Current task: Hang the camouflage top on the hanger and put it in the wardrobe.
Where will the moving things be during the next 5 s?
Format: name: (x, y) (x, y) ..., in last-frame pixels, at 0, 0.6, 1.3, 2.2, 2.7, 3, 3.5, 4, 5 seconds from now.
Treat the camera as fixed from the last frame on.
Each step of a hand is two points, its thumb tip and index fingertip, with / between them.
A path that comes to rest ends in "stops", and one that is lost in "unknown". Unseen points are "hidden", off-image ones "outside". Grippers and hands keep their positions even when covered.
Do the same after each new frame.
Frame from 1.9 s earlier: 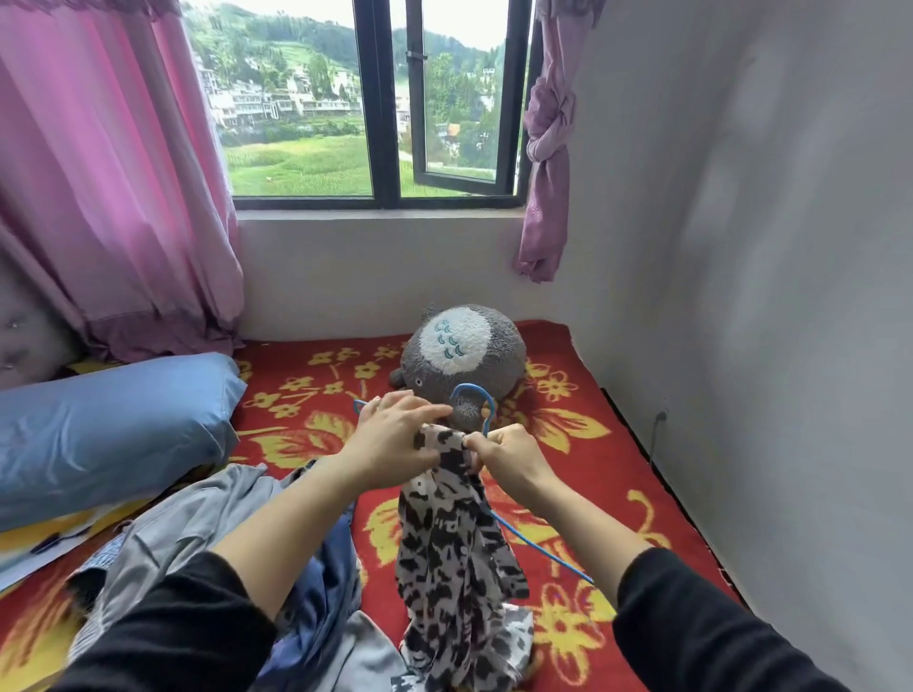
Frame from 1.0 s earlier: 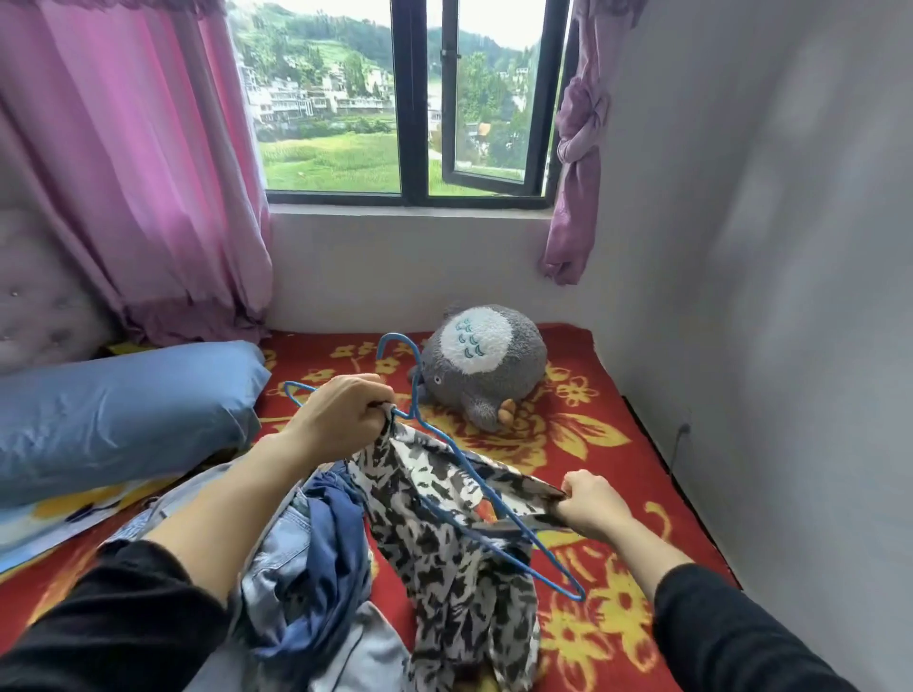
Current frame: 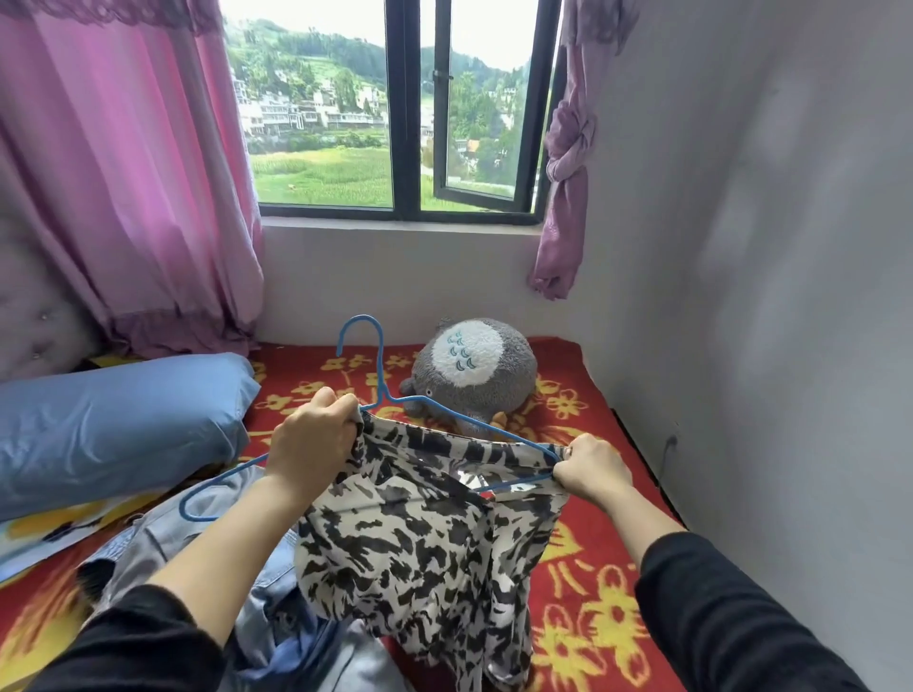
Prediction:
camouflage top: (428, 542) (416, 532) (385, 527) outside hidden hidden hidden hidden hidden
blue hanger: (382, 417) (372, 407) (350, 389) outside hidden hidden hidden hidden hidden
left hand: (347, 419)/(347, 425) (330, 416)/(331, 422) (312, 405)/(321, 405) outside unknown
right hand: (566, 468)/(567, 468) (544, 436)/(546, 438) (385, 387)/(381, 372) (73, 491)/(34, 475) unknown

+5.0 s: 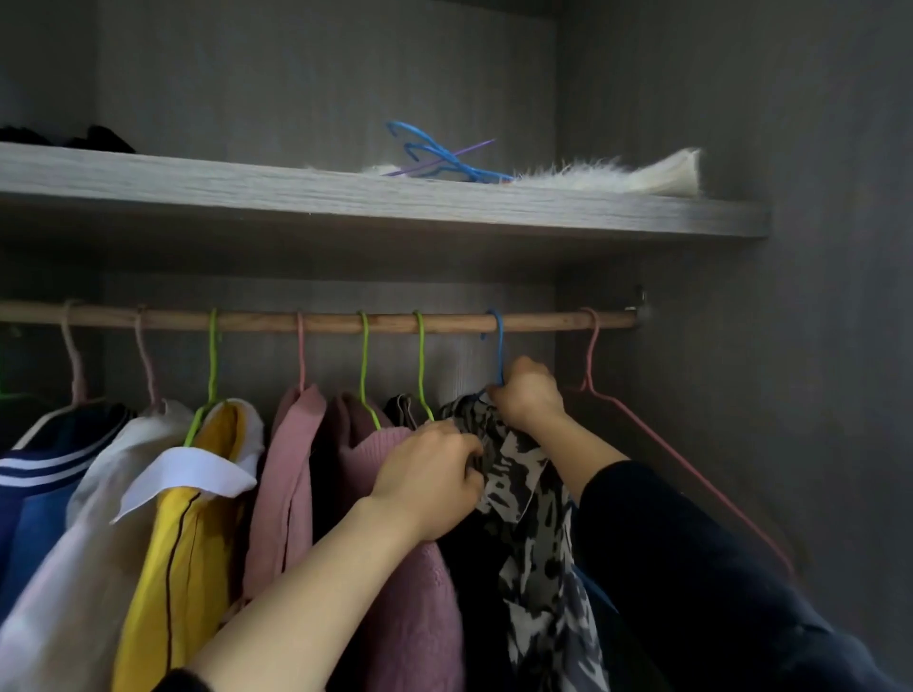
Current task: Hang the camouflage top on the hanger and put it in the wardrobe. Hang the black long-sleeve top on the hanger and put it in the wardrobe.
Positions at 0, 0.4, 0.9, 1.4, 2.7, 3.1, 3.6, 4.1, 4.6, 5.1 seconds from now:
camouflage top: (525, 542) (587, 583) stops
blue hanger: (499, 374) (504, 395) (504, 395) (504, 395) hidden hidden hidden hidden hidden hidden
pink hanger: (599, 399) (599, 399) (578, 380) (593, 423) hidden hidden hidden hidden hidden hidden
left hand: (475, 461)/(485, 442) (479, 459)/(491, 399) (526, 451)/(554, 427) (520, 458)/(536, 439) unknown
right hand: (490, 384)/(504, 381) (527, 347)/(532, 373) (569, 374)/(562, 381) (592, 404)/(583, 408) unknown

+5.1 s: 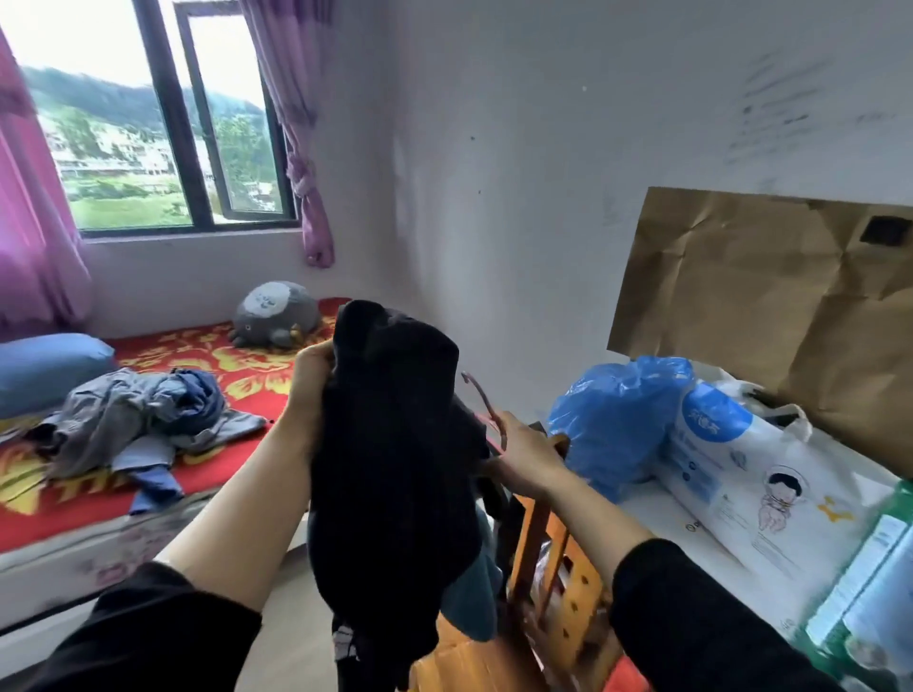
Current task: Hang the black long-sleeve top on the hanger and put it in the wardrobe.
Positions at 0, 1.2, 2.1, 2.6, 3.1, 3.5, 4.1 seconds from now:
pink hanger: (495, 428) (19, 507) (198, 395) (83, 463) (86, 490) (91, 492) outside
black and teal long-sleeve top: (392, 492) (110, 647) (110, 661) (102, 645) (104, 640) (70, 635) outside
left hand: (350, 346)/(347, 354) (41, 607)/(42, 623) (98, 475)/(109, 497) outside outside outside outside
right hand: (463, 456)/(482, 424) (35, 491)/(31, 514) (238, 352)/(220, 380) (128, 461)/(118, 503) (138, 473)/(159, 498) (133, 474)/(151, 491) outside

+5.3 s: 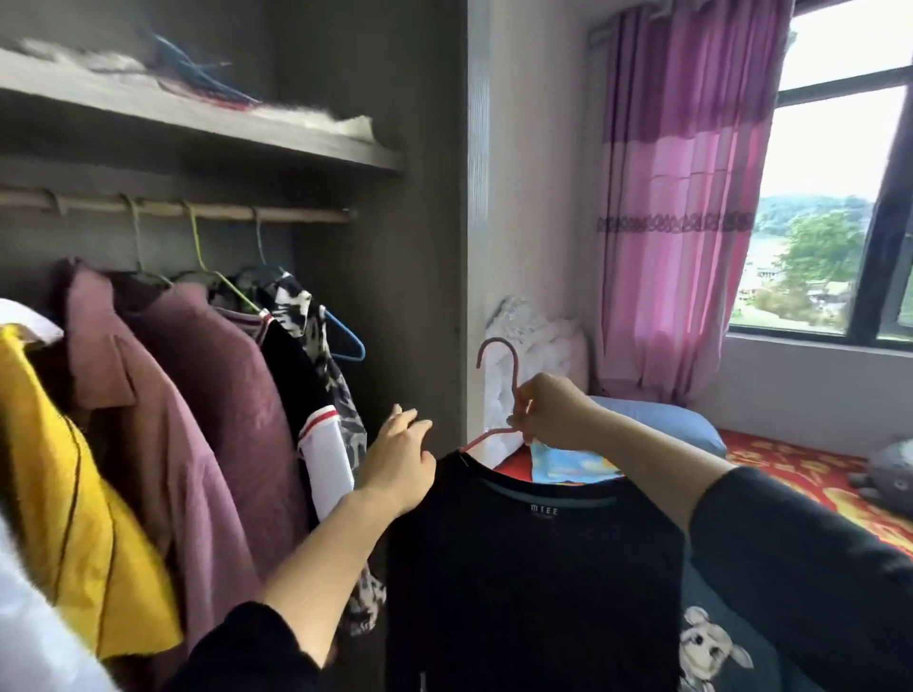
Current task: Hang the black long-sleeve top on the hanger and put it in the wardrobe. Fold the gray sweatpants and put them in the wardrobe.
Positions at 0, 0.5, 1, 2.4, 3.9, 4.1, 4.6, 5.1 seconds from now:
pink hanger: (506, 428) (424, 333) (339, 252) (315, 260) hidden hidden hidden hidden
black and teal long-sleeve top: (549, 592) (453, 444) (384, 364) (378, 390) hidden hidden hidden hidden
left hand: (423, 445)/(426, 411) (358, 317)/(353, 311) (312, 297)/(307, 293) (313, 290)/(309, 284) (696, 489)/(693, 492) (695, 493)/(692, 496) (690, 517)/(677, 515) (707, 530)/(702, 535)
right hand: (516, 414)/(525, 426) (425, 325)/(426, 332) (339, 247)/(338, 251) (349, 289)/(349, 279) (773, 503)/(775, 502) (767, 504)/(771, 504) (731, 495)/(727, 495) (704, 506)/(688, 504)

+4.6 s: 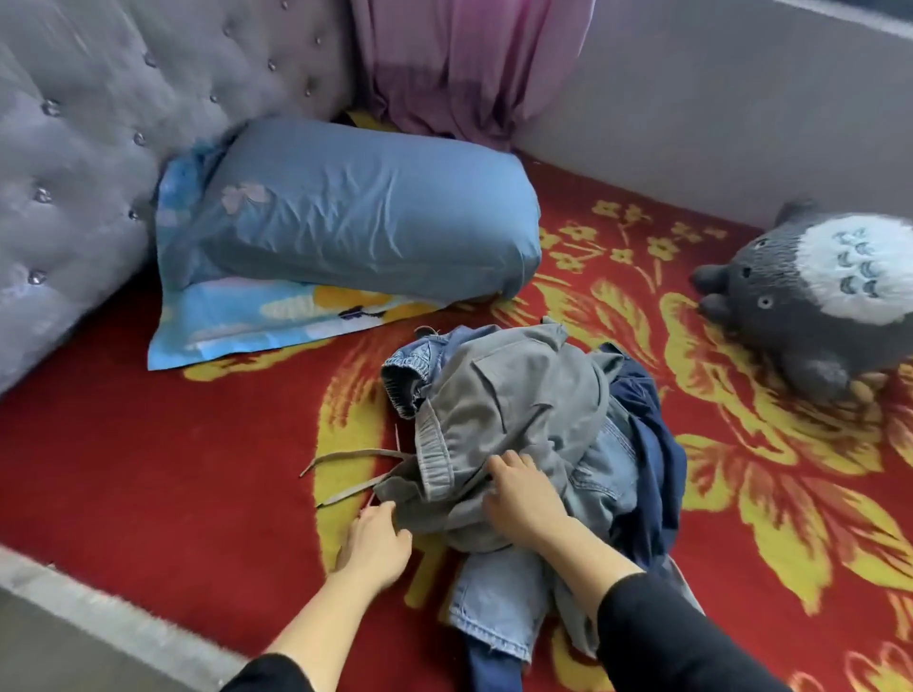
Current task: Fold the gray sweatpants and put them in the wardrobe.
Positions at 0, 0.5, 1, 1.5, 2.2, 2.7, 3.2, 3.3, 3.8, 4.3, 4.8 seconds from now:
gray sweatpants: (499, 421) (516, 422) (497, 456) (594, 556) outside outside outside outside outside (872, 648) (865, 670)
left hand: (404, 525)/(390, 497) (444, 512)/(441, 504) (386, 538)/(381, 486) (485, 645)/(468, 630) outside outside outside outside outside/(874, 624) outside/(710, 683) outside
right hand: (493, 488)/(490, 471) (457, 446)/(433, 433) (508, 436)/(507, 427) (704, 625)/(702, 614) outside outside outside outside outside outside outside

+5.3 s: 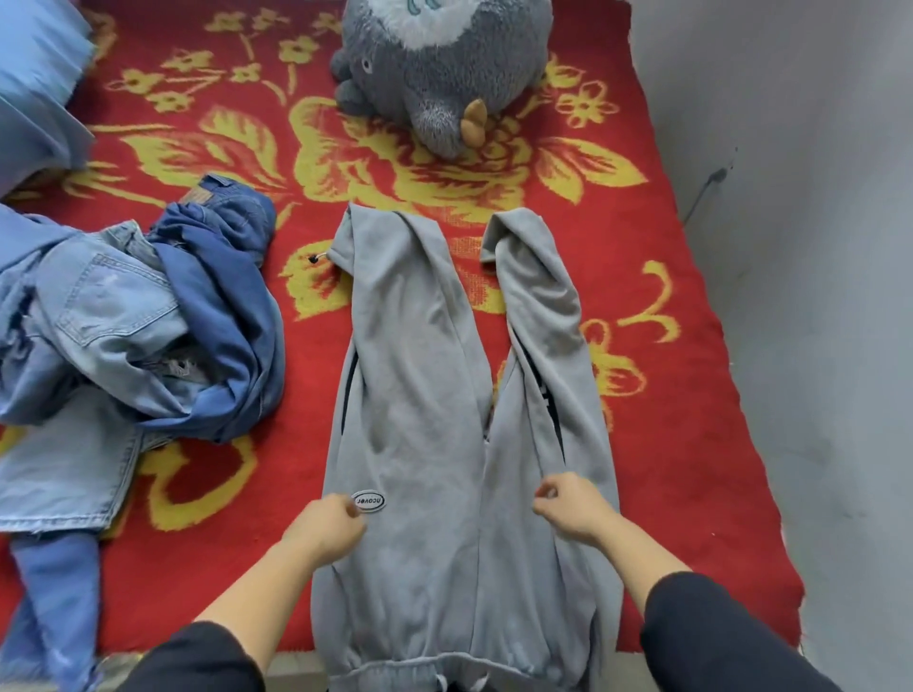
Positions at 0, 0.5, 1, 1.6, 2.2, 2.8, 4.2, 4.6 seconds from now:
gray sweatpants: (468, 471) (438, 371) (415, 309) (415, 306) (451, 327) (477, 334) (527, 338) (541, 295)
left hand: (355, 521)/(357, 521) (351, 314)/(349, 313) (338, 245)/(346, 237) (363, 219)/(362, 226) (428, 236)/(433, 224) (512, 232)/(507, 248) (557, 258)/(548, 253) (553, 185)/(558, 203)
right hand: (534, 503)/(535, 503) (455, 314)/(458, 302) (421, 219)/(403, 216) (430, 243)/(444, 246) (519, 204)/(517, 214) (574, 214)/(581, 207) (589, 239)/(588, 242) (621, 179)/(620, 171)

